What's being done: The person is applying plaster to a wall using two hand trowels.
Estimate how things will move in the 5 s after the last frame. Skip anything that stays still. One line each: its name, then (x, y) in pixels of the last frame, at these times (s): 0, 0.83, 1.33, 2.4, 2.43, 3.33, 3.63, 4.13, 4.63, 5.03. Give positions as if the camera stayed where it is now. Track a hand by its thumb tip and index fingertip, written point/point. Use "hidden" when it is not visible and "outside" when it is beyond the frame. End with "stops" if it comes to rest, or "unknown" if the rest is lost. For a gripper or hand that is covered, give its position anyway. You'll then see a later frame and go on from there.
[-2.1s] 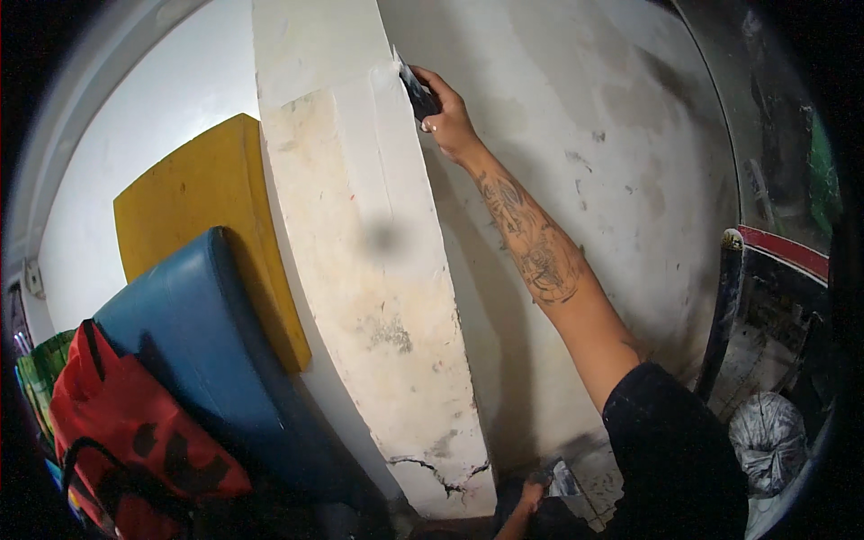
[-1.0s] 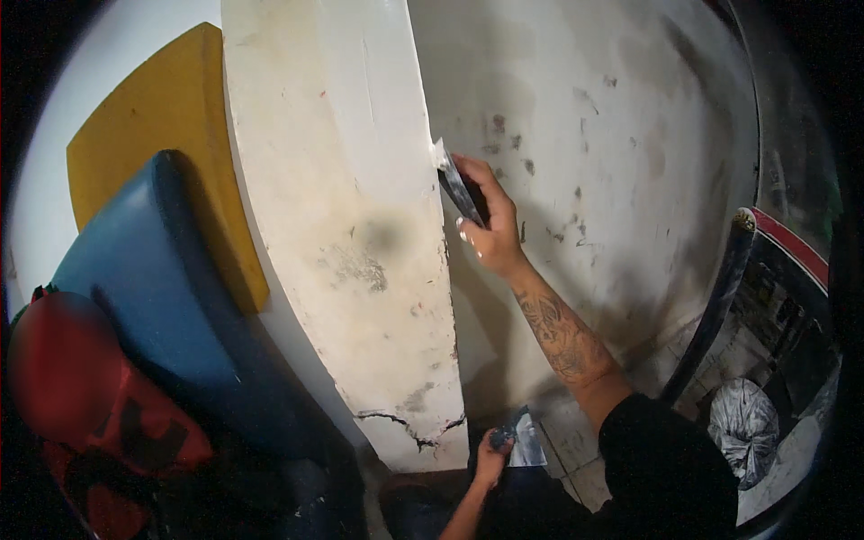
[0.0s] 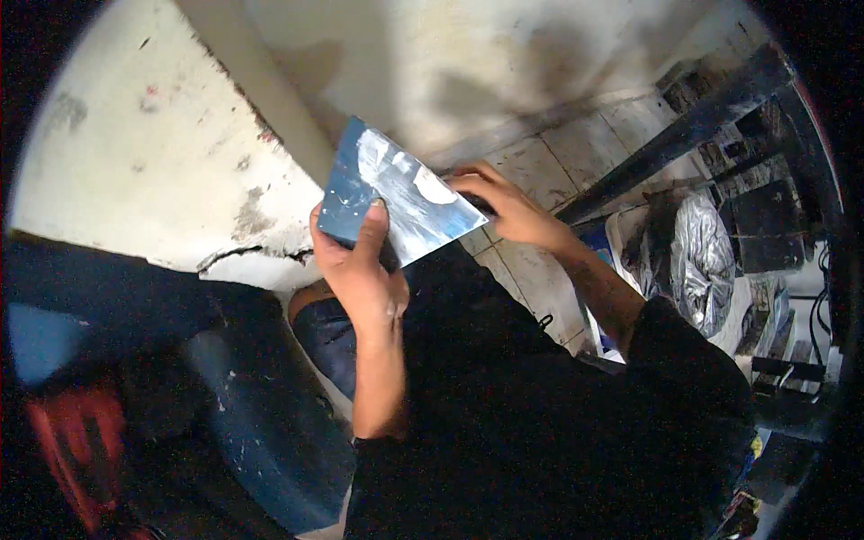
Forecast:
dark plaster scraper: (470, 201) (540, 217) hidden hidden hidden hidden hidden hidden hidden hidden
blue steel plaster scraper: (390, 197) (488, 186) (430, 190) (452, 205) (456, 207) (452, 202) (449, 199) (455, 203) (449, 202) (458, 203)
left hand: (382, 197)/(353, 187) (476, 177)/(474, 188) (442, 199)/(435, 195) (448, 188)/(448, 193) (450, 189)/(450, 194) (441, 182)/(436, 178) (442, 188)/(440, 191) (446, 193)/(439, 192) (439, 187)/(434, 180) (447, 193)/(443, 196)
right hand: (487, 204)/(459, 172) (559, 216)/(526, 204) unknown

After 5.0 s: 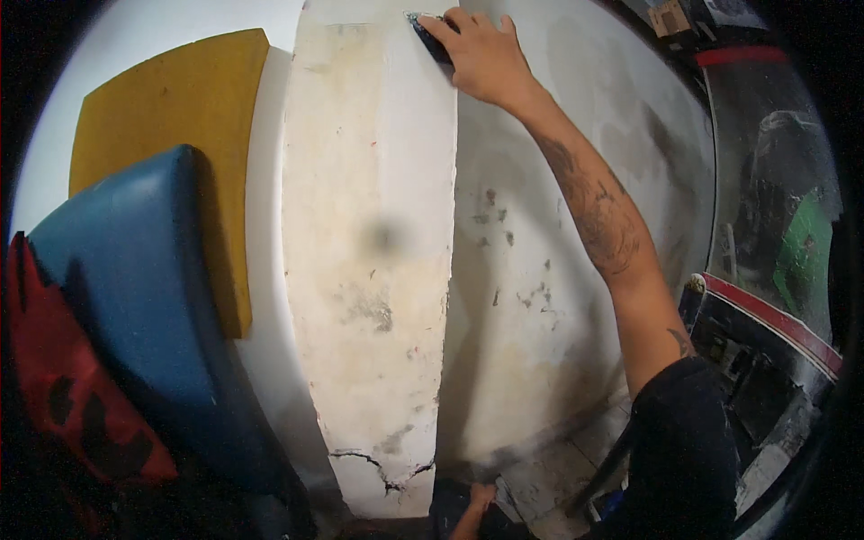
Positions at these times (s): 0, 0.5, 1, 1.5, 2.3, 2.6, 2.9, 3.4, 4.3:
dark plaster scraper: (435, 40) (457, 230) (456, 25) (395, 75) (467, 52) (427, 13) (440, 170) (540, 364) (524, 241)
blue steel plaster scraper: (502, 493) (506, 493) (501, 490) (502, 490) (503, 491) (496, 490) (503, 488) (490, 456) (446, 490)
left hand: (495, 484)/(491, 487) (500, 482)/(497, 482) (493, 476)/(492, 475) (491, 475)/(485, 478) (495, 479)/(492, 479) (492, 481)/(485, 477) (494, 481)/(490, 477) (480, 460)/(465, 452) (436, 489)/(417, 477)
right hand: (452, 47)/(426, 22) (466, 252)/(440, 217) (481, 43)/outside (420, 83)/(384, 44) (496, 70)/(457, 29) (447, 30)/(425, 3) (448, 190)/(426, 155) (548, 385)/(548, 354) (525, 263)/(537, 230)

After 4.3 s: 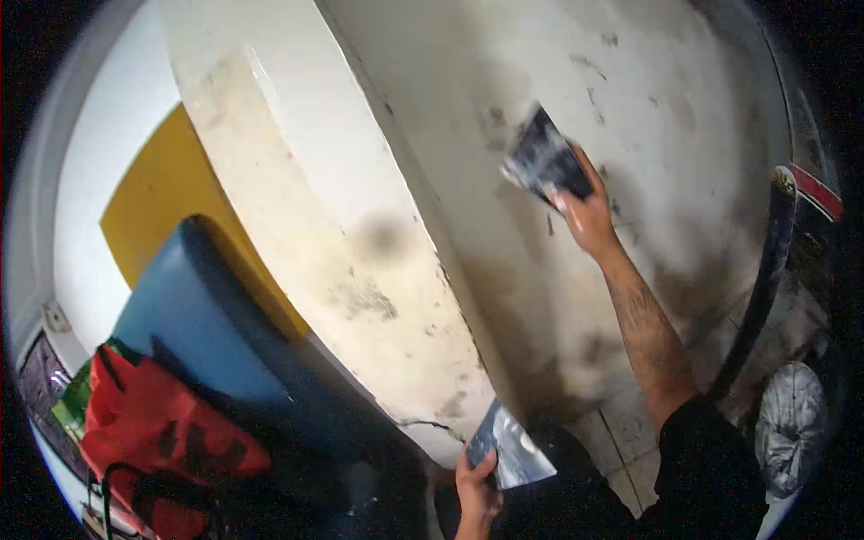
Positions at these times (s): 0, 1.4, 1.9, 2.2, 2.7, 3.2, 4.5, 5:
dark plaster scraper: (544, 159) (400, 108) (462, 242) (486, 306) (557, 399) (594, 416) (370, 7) outside
blue steel plaster scraper: (508, 450) (486, 498) (485, 503) (492, 493) (493, 416) (541, 451) (550, 464) (551, 466)
left hand: (494, 451)/(482, 436) (473, 507)/(467, 498) (472, 509)/(462, 503) (481, 496)/(471, 490) (484, 421)/(465, 413) (532, 451)/(516, 439) (542, 473)/(547, 461) (536, 484)/(540, 467)
right hand: (552, 186)/(557, 140) (421, 134)/(381, 75) (474, 262)/(445, 213) (503, 325)/(479, 289) (568, 420)/(567, 375) (607, 428)/(597, 396) (413, 8)/outside outside

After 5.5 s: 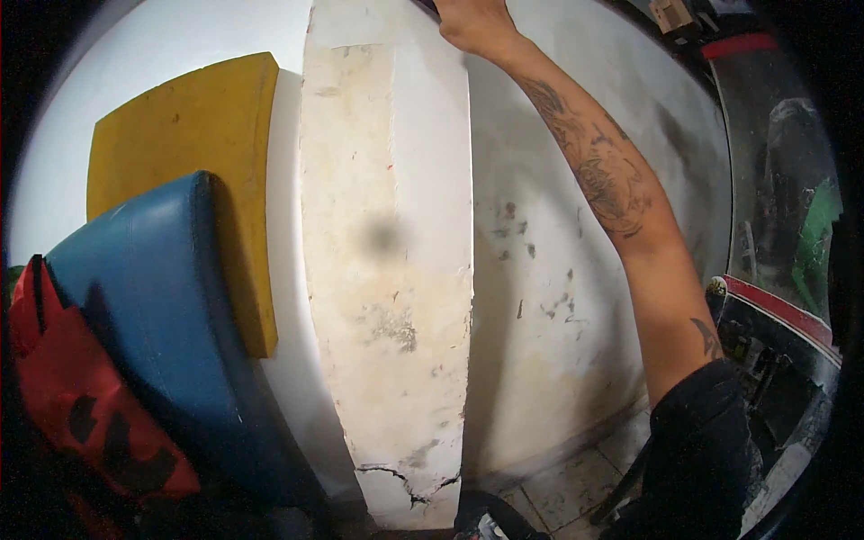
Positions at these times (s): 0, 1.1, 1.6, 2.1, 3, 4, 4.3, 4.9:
dark plaster scraper: (427, 7) (446, 215) (481, 373) (518, 467) (472, 73) (459, 208) (463, 284) (503, 79)
blue steel plaster scraper: (487, 529) (481, 536) (483, 537) (461, 472) outside outside outside (398, 538)
left hand: (471, 539)/(472, 531) (470, 535)/(463, 528) (477, 539)/(465, 531) (454, 476)/(438, 468) outside outside outside outside
right hand: (446, 2)/outside (461, 240)/(422, 202) (496, 398)/(465, 369) (528, 489)/(519, 452) (469, 92)/(482, 56) (466, 236)/(466, 183) (456, 298)/(464, 261) (499, 101)/(511, 62)

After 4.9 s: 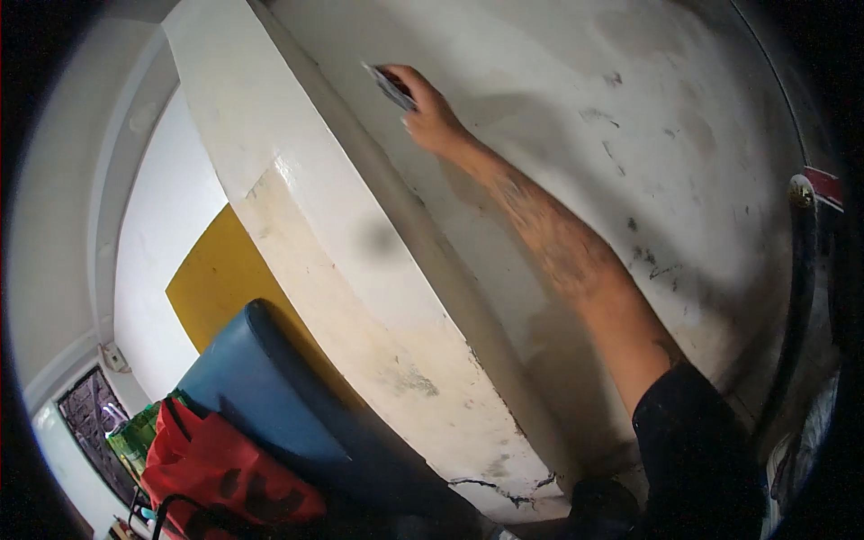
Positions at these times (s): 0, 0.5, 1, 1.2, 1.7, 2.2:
dark plaster scraper: (391, 88) (345, 102) (457, 297) (488, 360) (588, 459) (657, 406)
blue steel plaster scraper: (505, 535) outside outside outside (527, 478) (593, 474)
left hand: outside outside outside outside (515, 489)/(500, 482) (572, 474)/(562, 453)
right hand: (410, 107)/(381, 67) (337, 116)/(322, 80) (460, 304)/(435, 270) (495, 363)/(474, 337) (596, 486)/(595, 441) (667, 422)/(677, 378)

